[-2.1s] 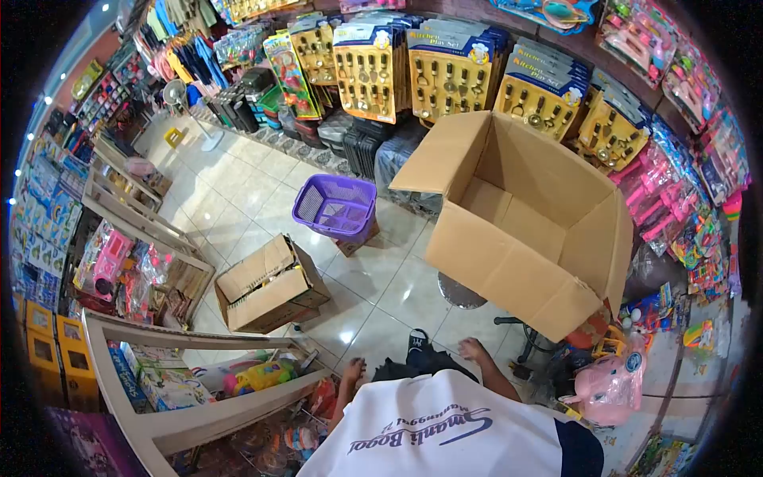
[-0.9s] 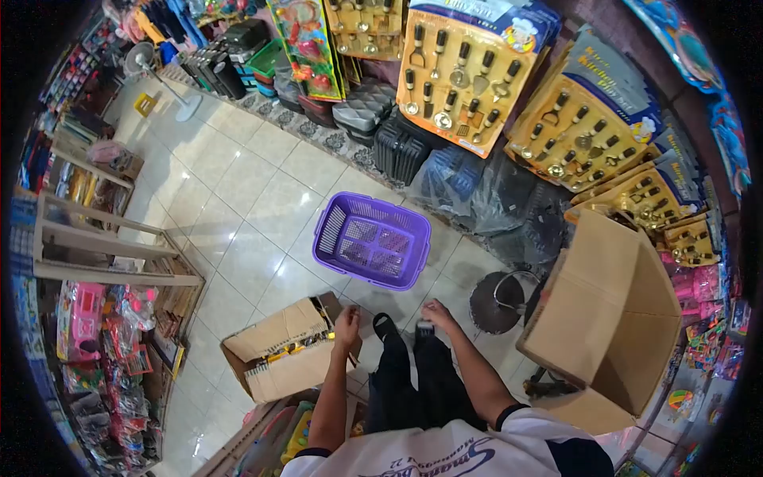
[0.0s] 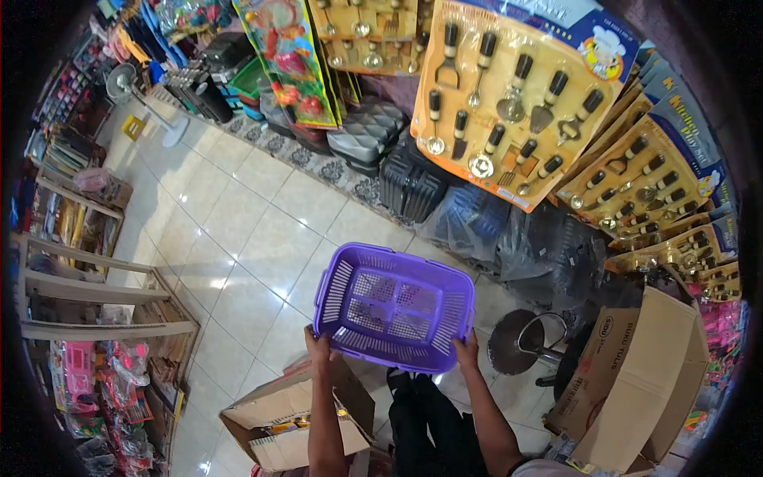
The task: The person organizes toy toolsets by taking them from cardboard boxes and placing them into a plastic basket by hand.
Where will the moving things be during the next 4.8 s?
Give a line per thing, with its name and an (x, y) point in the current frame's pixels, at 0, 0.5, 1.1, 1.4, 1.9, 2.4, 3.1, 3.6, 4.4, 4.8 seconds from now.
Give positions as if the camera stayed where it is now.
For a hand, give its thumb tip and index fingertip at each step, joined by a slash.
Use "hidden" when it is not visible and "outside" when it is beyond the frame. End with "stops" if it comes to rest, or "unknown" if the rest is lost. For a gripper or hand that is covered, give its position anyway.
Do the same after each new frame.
purple plastic basket: (395, 308) (365, 352) outside hidden hidden hidden hidden hidden (667, 424) (661, 414)
left hand: (324, 334)/(317, 326) (266, 418)/(253, 400) outside unknown
right hand: (454, 340)/(462, 324) (485, 391)/(492, 380) unknown

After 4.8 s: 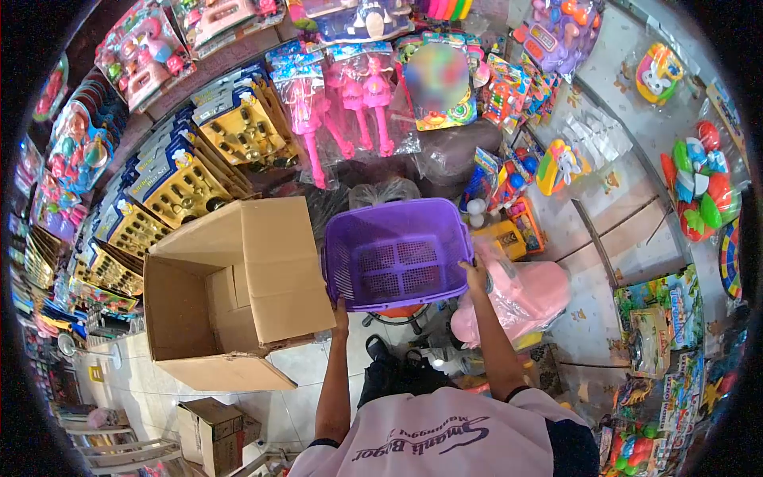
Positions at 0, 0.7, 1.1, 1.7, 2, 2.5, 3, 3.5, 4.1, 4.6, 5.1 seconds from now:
large empty SiDU cardboard box: (235, 295) (235, 295) (235, 295) (235, 295) (235, 295) (256, 287) (248, 295) (235, 284) (241, 276) stops
left hand: (341, 295)/(331, 287) (347, 302)/(343, 296) (340, 334)/(343, 331) (339, 397)/(339, 397) (291, 394)/(292, 391) (204, 388)/(182, 382) (188, 408)/(168, 397) (139, 387)/(121, 379) (156, 354)/(140, 343) (167, 355)/(156, 343) (207, 351)/(201, 334)
right hand: (461, 263)/(465, 251) (454, 282)/(464, 267) (452, 319)/(444, 319) (428, 349)/(424, 352) (380, 341)/(381, 341) (295, 369)/(298, 347) (266, 381)/(250, 370) (241, 370)/(238, 362) (240, 345)/(244, 327) (299, 344)/(318, 326) (305, 341)/(308, 322)

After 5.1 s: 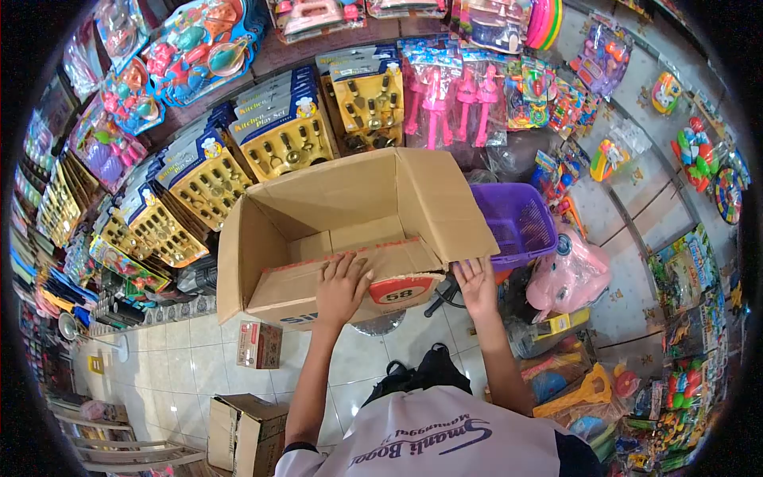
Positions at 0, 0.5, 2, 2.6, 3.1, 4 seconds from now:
large empty SiDU cardboard box: (348, 241) (327, 242) (338, 249) (333, 250) (328, 250) (336, 238)
left hand: (370, 278)/(361, 260) (379, 285)/(351, 247) (254, 187)/(249, 189) (245, 193)/(245, 190) (228, 236)/(227, 238) (245, 248)/(243, 230)
right hand: (487, 256)/(476, 248) (433, 250)/(433, 231) (379, 141)/(378, 150) (382, 147)/(384, 154) (392, 185)/(408, 170) (418, 217)/(420, 213)

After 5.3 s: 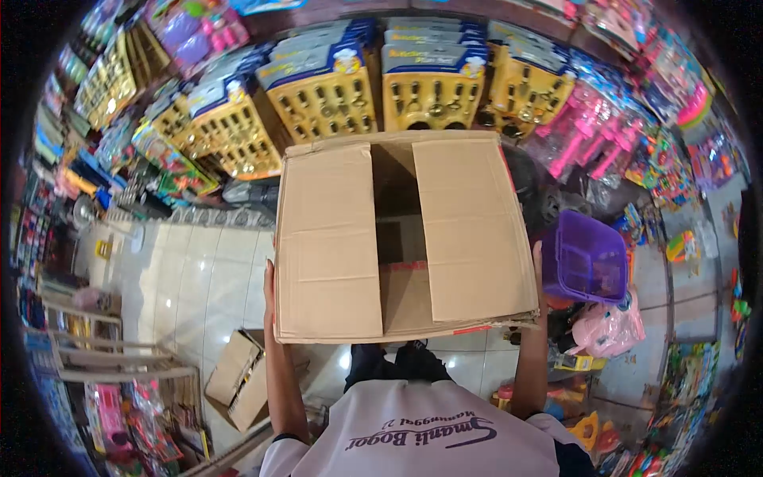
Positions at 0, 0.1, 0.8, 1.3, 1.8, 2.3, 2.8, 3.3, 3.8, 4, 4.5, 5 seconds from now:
large empty SiDU cardboard box: (403, 238) (371, 240) (238, 258) (237, 239) (247, 231) (254, 244) (256, 245) (255, 264) stops
left hand: (267, 260)/(292, 246) (245, 270)/(270, 253) (191, 302)/(201, 293) (202, 267)/(206, 265) (216, 256)/(218, 256) (231, 276)/(227, 279) (242, 283)/(226, 285) (275, 342)/(269, 338) (292, 368)/(297, 370) (309, 366)/(310, 365) (312, 413)/(315, 413) (272, 414)/(263, 416)
right hand: (539, 247)/(510, 237) (517, 241)/(486, 232) (307, 239)/(319, 239) (286, 228)/(297, 218) (283, 222)/(292, 209) (290, 240)/(298, 225) (302, 246)/(310, 232) (330, 300)/(340, 295) (359, 308)/(364, 308) (346, 301)/(350, 300) (339, 351)/(343, 347) (278, 363)/(281, 352)

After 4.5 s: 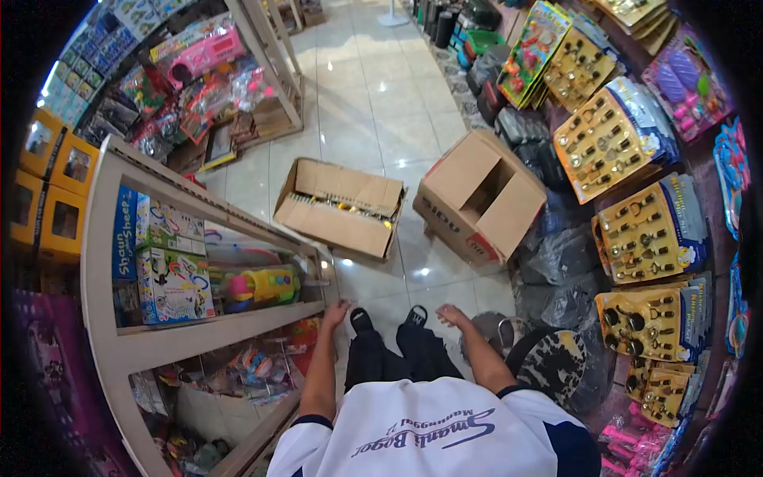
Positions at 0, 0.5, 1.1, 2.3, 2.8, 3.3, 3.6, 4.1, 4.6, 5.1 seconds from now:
cardboard box of yellow toy toolsets: (340, 209) (342, 208) (348, 212) (350, 213) (351, 226) (404, 262) (471, 275) (601, 353) (599, 404) (608, 413)
left hand: (349, 304)/(346, 304) (323, 255)/(312, 242) (298, 235)/(280, 230) (290, 217)/(289, 227) (277, 241)/(278, 253) (287, 271)/(282, 285) (341, 244)/(325, 254) (573, 273)/(546, 268) (610, 336)/(595, 326) (623, 351)/(636, 340)
right hand: (433, 312)/(436, 312) (385, 243)/(396, 241) (406, 238)/(408, 243) (403, 212)/(409, 212) (421, 219)/(425, 218) (508, 292)/(512, 299) (558, 355)/(557, 362) (610, 440)/(601, 444) (585, 463)/(578, 466) (591, 470)/(594, 471)

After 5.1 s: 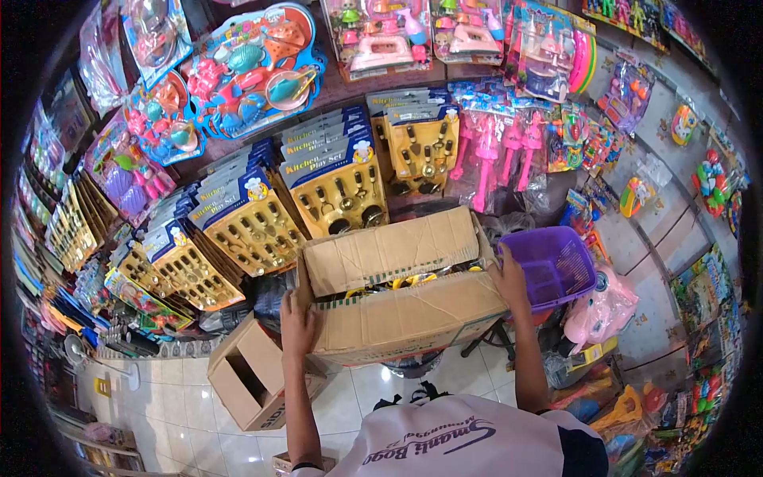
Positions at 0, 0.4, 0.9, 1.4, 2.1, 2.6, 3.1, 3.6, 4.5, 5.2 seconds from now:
cardboard box of yellow toy toolsets: (401, 285) (400, 287) (373, 288) (373, 303) (384, 284) (382, 286) (376, 283) (365, 280) (376, 283) (378, 282)
left hand: (309, 307)/(297, 292) (352, 315)/(340, 300) (327, 329)/(325, 306) (329, 380)/(353, 360) (354, 375)/(379, 361) (352, 307)/(364, 294) (339, 302)/(355, 290) (299, 214)/(308, 211) (324, 257)/(331, 248) (343, 298)/(372, 270)
right hand: (494, 261)/(501, 248) (451, 281)/(454, 260) (403, 308)/(409, 276) (425, 368)/(447, 358) (410, 336)/(440, 321) (387, 327)/(409, 316) (388, 331)/(402, 317) (382, 330)/(403, 322) (373, 327)/(396, 321) (357, 310)/(377, 288)

